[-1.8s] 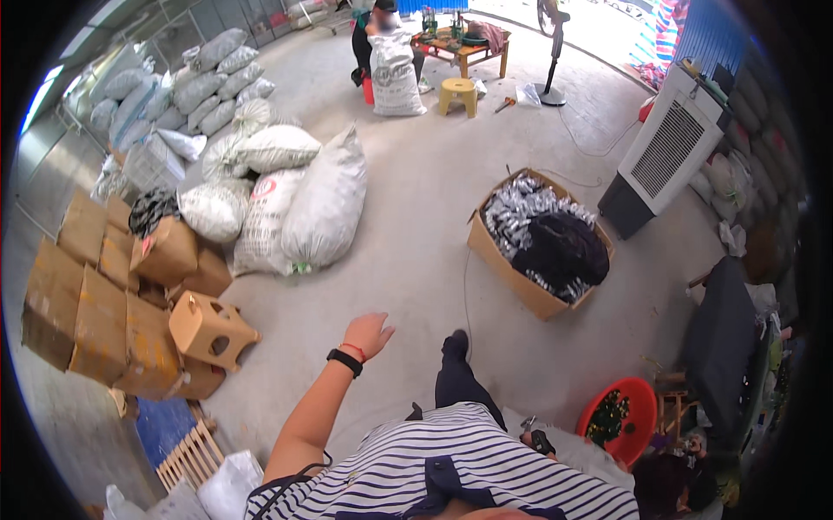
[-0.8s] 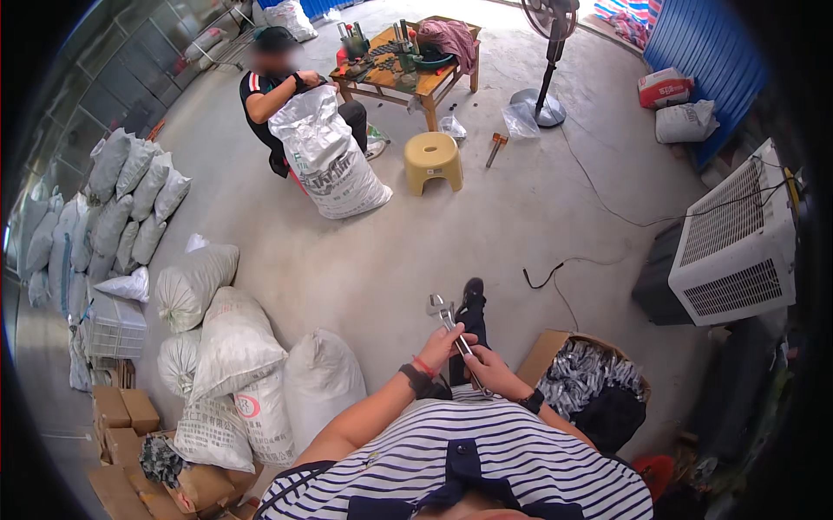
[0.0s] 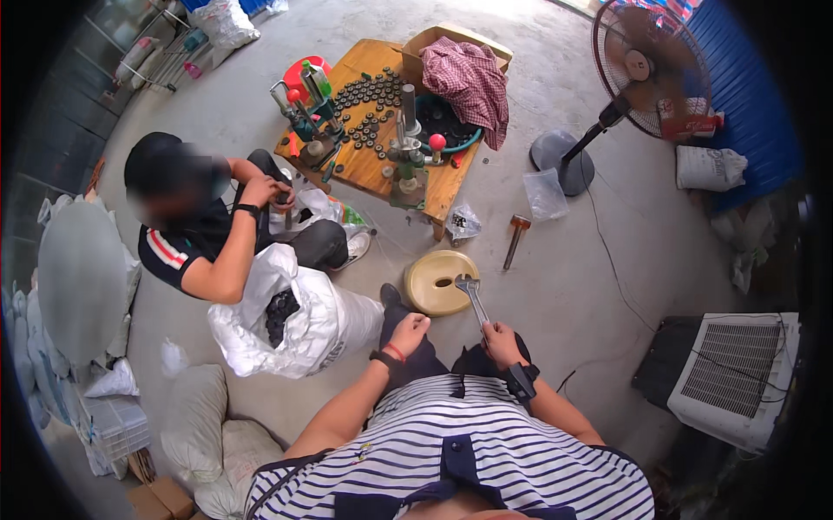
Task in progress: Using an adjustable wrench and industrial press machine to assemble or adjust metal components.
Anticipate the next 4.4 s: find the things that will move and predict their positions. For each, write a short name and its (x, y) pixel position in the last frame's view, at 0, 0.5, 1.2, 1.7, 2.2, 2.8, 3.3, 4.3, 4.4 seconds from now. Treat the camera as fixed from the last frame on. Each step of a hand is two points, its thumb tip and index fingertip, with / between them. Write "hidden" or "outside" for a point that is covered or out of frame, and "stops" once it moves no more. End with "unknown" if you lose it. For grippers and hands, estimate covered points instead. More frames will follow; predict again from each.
silver adjustable wrench: (482, 316) (452, 190) (448, 176) stops
left hand: (428, 321)/(424, 318) (421, 212)/(403, 180) (430, 210)/(407, 184) (421, 198)/(417, 187) (420, 191)/(418, 188) stops
right hand: (483, 321)/(483, 333) (456, 200)/(459, 208) (434, 197)/(433, 195) (425, 190)/(427, 186) (423, 186)/(425, 179) (428, 181)/(424, 177) (432, 183)/(430, 177) (456, 168)/(461, 157) (459, 164)/(463, 152)

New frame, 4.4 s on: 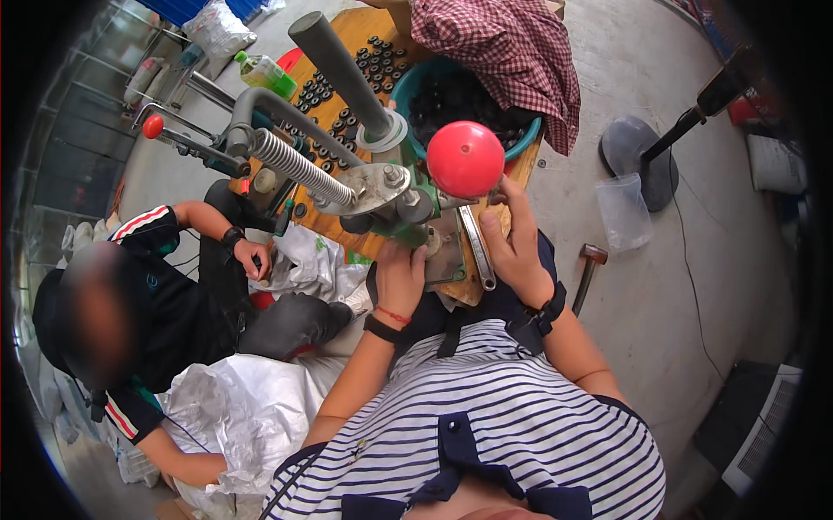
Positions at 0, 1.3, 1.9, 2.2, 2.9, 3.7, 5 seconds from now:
silver adjustable wrench: (475, 242) (475, 242) (475, 242) (475, 242) (512, 259) (494, 262) (505, 245)
green hand press with red ball lever: (397, 190) (355, 229) (353, 197) (358, 194) (387, 186) (387, 186) (338, 192)
left hand: (426, 252)/(418, 243) (295, 282)/(308, 266) (303, 210)/(289, 191) (314, 204)/(295, 184) (440, 277)/(437, 276) (408, 234)/(407, 217) (408, 200)/(349, 150)
right hand: (491, 203)/(500, 174) (424, 276)/(416, 254) (398, 222)/(412, 177) (412, 206)/(416, 151) (483, 233)/(482, 221) (464, 275)/(472, 267) (479, 263)/(497, 252)

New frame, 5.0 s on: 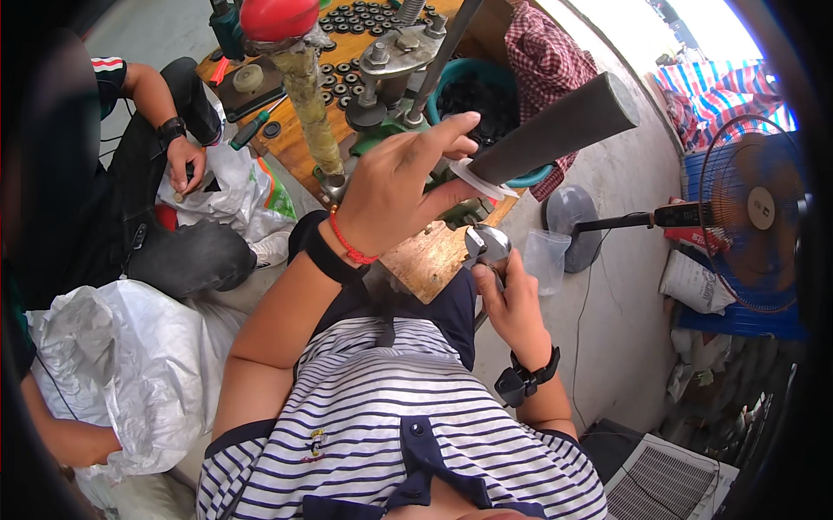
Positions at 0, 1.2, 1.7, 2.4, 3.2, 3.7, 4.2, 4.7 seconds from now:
silver adjustable wrench: (495, 264) (501, 261) (499, 260) (506, 261) (509, 253) (513, 255) (508, 247) (499, 246)
left hand: (475, 193)/(474, 114) (503, 200)/(496, 147) (506, 201)/(500, 147) (511, 205)/(499, 153) (528, 185)/(500, 156) (530, 197)/(492, 168) (675, 163)/(642, 108) (621, 138)/(605, 133)
right hand: (473, 273)/(488, 268) (492, 279)/(503, 241) (482, 267)/(504, 247) (482, 266)/(506, 267) (497, 268)/(513, 263) (501, 265)/(535, 271) (500, 262)/(528, 263) (522, 269)/(535, 264)

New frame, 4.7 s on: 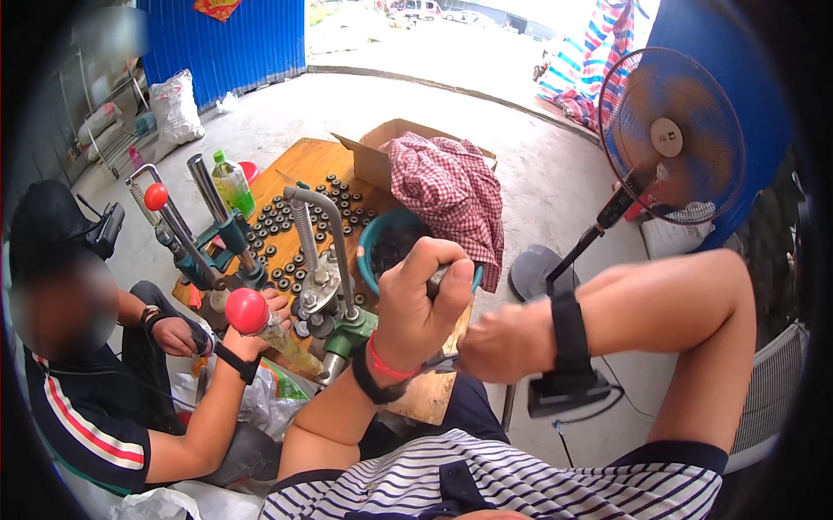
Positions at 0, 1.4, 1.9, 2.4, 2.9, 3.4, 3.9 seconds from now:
silver adjustable wrench: (449, 360) (440, 369) (444, 369) (453, 359) (463, 351) (490, 379) (442, 395)
left hand: (464, 265)/(457, 264) (429, 241)/(437, 235) (436, 243)/(446, 238) (442, 243)/(446, 240) (447, 242)/(448, 234) (447, 344)/(412, 310) (415, 361)/(404, 356)
right hand: (476, 364)/(486, 354) (435, 381)/(440, 374) (436, 382)/(446, 375) (461, 374)/(476, 366) (498, 359)/(499, 346) (493, 388)/(498, 387) (444, 401)/(445, 407)

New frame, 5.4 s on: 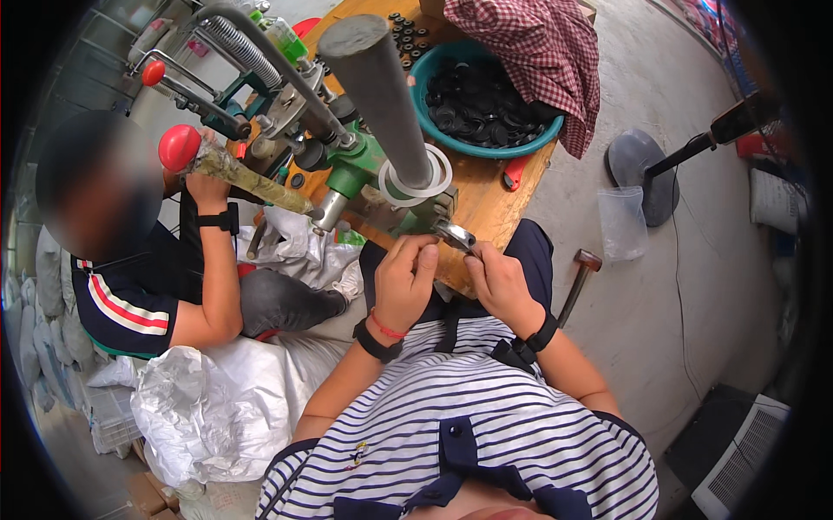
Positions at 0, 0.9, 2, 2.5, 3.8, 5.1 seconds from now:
silver adjustable wrench: (469, 246) (495, 235) (496, 239) (499, 238) (490, 244) (497, 251)
green hand press with red ball lever: (357, 162) (357, 162) (327, 177) (334, 174) (333, 173) (327, 165)
left hand: (431, 247)/(432, 243) (465, 233)/(475, 234) (414, 27)/outside (444, 9)/(447, 19) (449, 20)/(450, 15) (434, 10)/(443, 15)
right hand: (467, 262)/(471, 254) (484, 250)/(493, 244) (487, 251)/(501, 248) (502, 257)/(527, 251) (479, 251)/(492, 249) (494, 271)/(502, 266)

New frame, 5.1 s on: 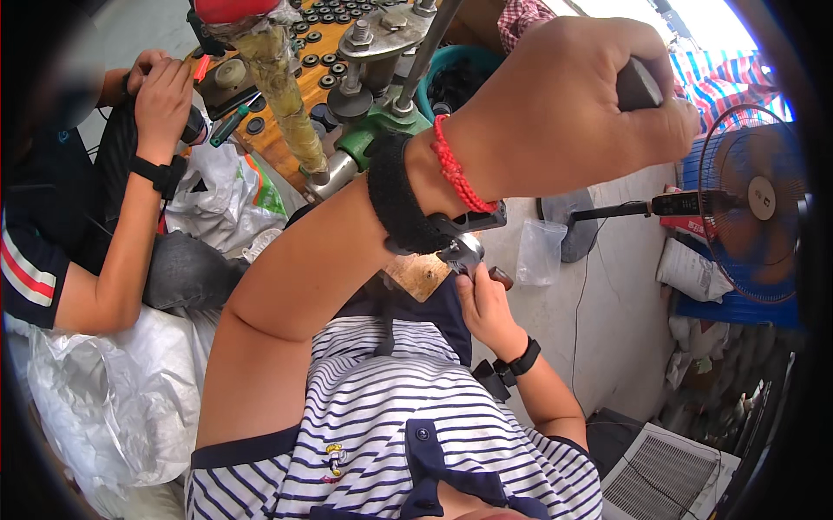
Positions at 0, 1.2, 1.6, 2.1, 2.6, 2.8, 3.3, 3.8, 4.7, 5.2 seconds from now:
silver adjustable wrench: (470, 265) (473, 256) (506, 257) (483, 231) (477, 220) (487, 233) stops
green hand press with red ball lever: (384, 130) (375, 143) (385, 136) (387, 133) (401, 142) (401, 142) (401, 142) (401, 142) (401, 142) (394, 145)
left hand: (692, 139)/(656, 112) (684, 145)/(657, 112) (687, 160)/(660, 109) (659, 112)/(618, 61) (434, 231)/(427, 231) (424, 216)/(426, 227) (425, 218)/(438, 238) (416, 212)/(437, 232) (421, 214)/(443, 241) (268, 171)/(327, 148)
right hand: (460, 284)/(467, 280) (463, 269)/(474, 271) (516, 276)/(536, 273) (467, 236)/(478, 226) (449, 223)/(451, 218) (441, 241)/(446, 235) (449, 245)/(454, 239) (445, 251)/(449, 243) (443, 256)/(447, 247) (440, 209)/(483, 169)

